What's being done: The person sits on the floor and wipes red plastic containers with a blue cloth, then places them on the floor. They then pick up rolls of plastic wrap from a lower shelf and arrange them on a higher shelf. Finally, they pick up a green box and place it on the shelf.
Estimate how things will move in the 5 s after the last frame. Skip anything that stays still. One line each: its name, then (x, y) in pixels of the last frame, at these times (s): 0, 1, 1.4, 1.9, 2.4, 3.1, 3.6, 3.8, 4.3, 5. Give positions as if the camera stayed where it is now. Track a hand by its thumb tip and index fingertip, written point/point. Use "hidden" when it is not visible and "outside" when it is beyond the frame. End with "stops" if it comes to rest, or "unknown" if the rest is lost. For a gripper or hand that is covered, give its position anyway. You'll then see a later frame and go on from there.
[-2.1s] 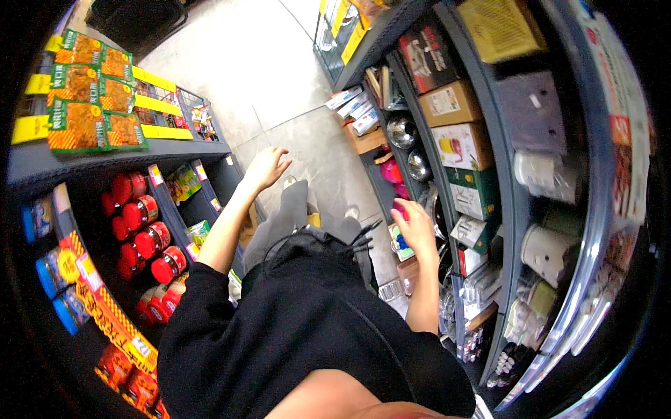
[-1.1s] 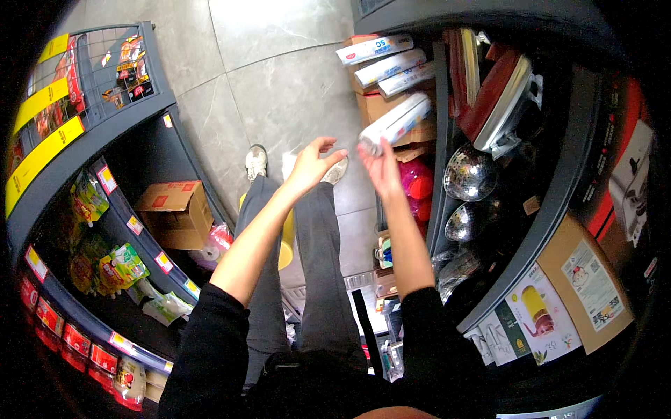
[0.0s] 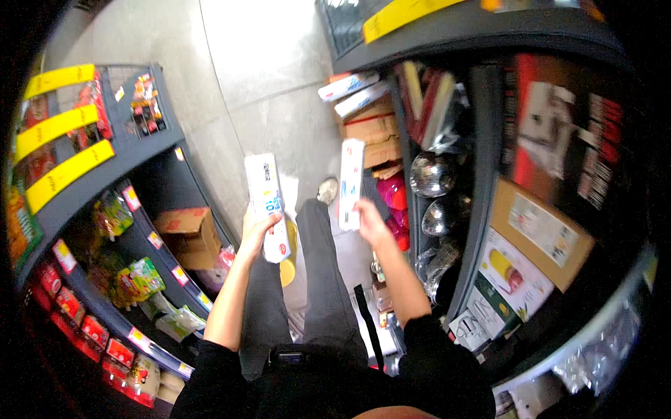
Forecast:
white plastic wrap roll: (350, 183) outside outside outside outside outside stops
right hand: (354, 203)/(342, 195) outside outside outside outside outside outside outside outside outside

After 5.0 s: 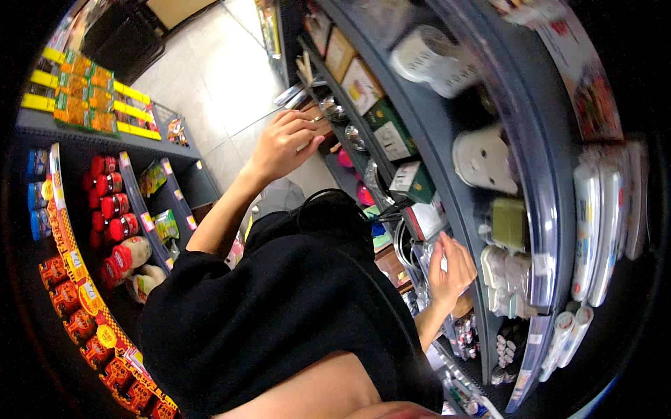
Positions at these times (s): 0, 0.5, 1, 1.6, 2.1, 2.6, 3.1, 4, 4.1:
white plastic wrap roll marked 50: hidden (292, 93) (292, 93) (276, 104) (233, 115) (215, 101) (197, 52) (448, 235) (453, 242)
white plastic wrap roll marked 50: hidden (290, 92) (290, 92) (290, 92) (290, 92) (253, 105) (252, 67) (577, 366) (579, 361)
left hand: (317, 139)/(313, 137) (214, 117)/(209, 116) (244, 145)/(242, 137) (263, 124)/(254, 117) (246, 135)/(241, 138) (225, 119)/(231, 117) (198, 83)/(228, 63) (414, 261)/(440, 198) (419, 268)/(446, 204)
right hand: (439, 241)/(444, 233) (302, 124)/(304, 114) (297, 122)/(306, 121) (282, 126)/(283, 128) (283, 98)/(288, 108) (261, 127)/(263, 125) (279, 99)/(305, 82) (549, 403)/(558, 396) (556, 399)/(565, 390)

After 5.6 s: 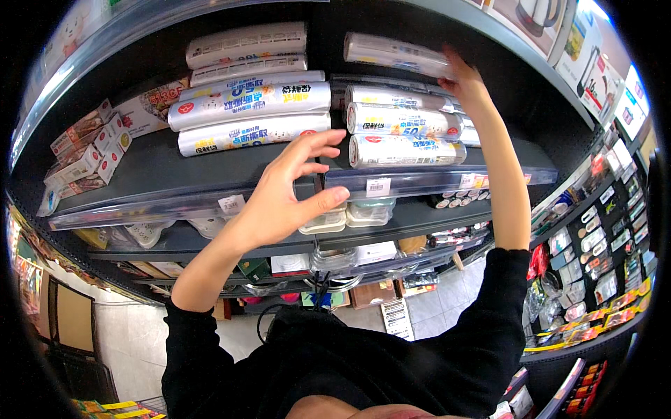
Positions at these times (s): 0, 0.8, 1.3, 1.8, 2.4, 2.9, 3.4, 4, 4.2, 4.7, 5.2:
yellow plastic stool: (293, 376) (293, 376) (293, 376) (293, 376) (293, 376) (293, 376) (293, 376) (293, 376) (293, 376) (294, 384) (269, 372)
left hand: (341, 196)/(339, 132) (178, 287)/(189, 285) (192, 287)/(194, 286) (154, 314)/(155, 313) (182, 322)/(180, 331) (262, 381)/(255, 383) (243, 381)/(242, 389) (230, 382)/(226, 395) (252, 387)/(247, 393) (261, 351)/(257, 352) (261, 339)/(255, 335)
right hand: (447, 46)/(439, 51) (472, 142)/(469, 130) (384, 284)/(388, 294) (302, 311)/(307, 311) (324, 343)/(332, 349) (376, 387)/(372, 382) (330, 373)/(335, 376) (324, 383)/(330, 384) (344, 392)/(346, 393) (295, 380)/(300, 375) (286, 374)/(289, 369)

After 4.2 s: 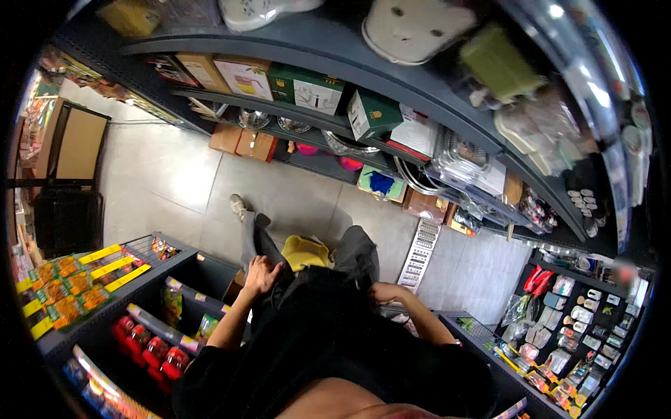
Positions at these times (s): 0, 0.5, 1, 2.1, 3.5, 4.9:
yellow plastic stool: (305, 253) (300, 246) (277, 237) hidden hidden (286, 243)
small green and white teapot box: (373, 115) (373, 115) (373, 115) (369, 115) (273, 180) (386, 242)
large green and white teapot box: (306, 90) (306, 90) (306, 90) (306, 90) (319, 78) (294, 185)
left hand: (281, 265)/(269, 269) (293, 215)/(287, 213) (302, 202)/(295, 194) (298, 202)/(298, 193) (258, 198)/(246, 164) (286, 209)/(261, 176)
right hand: (370, 303)/(370, 305) (309, 258)/(316, 254) (302, 247)/(307, 242) (364, 113)/(421, 103) (332, 78)/(357, 48) (376, 250)/(392, 260)

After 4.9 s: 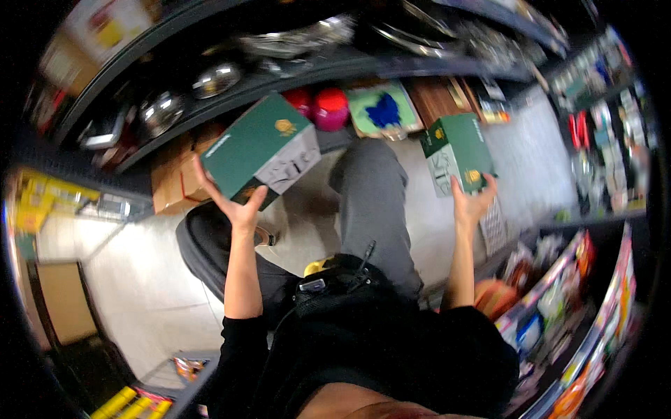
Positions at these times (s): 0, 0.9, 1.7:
small green and white teapot box: (458, 154) (440, 215) (430, 212)
large green and white teapot box: (261, 150) (377, 163) (442, 195)
left hand: (266, 186)/(192, 158) (391, 196)/(347, 114) (405, 191)/(393, 137)
right hand: (453, 179)/(483, 175) (447, 213)/(456, 212) (441, 212)/(469, 206)

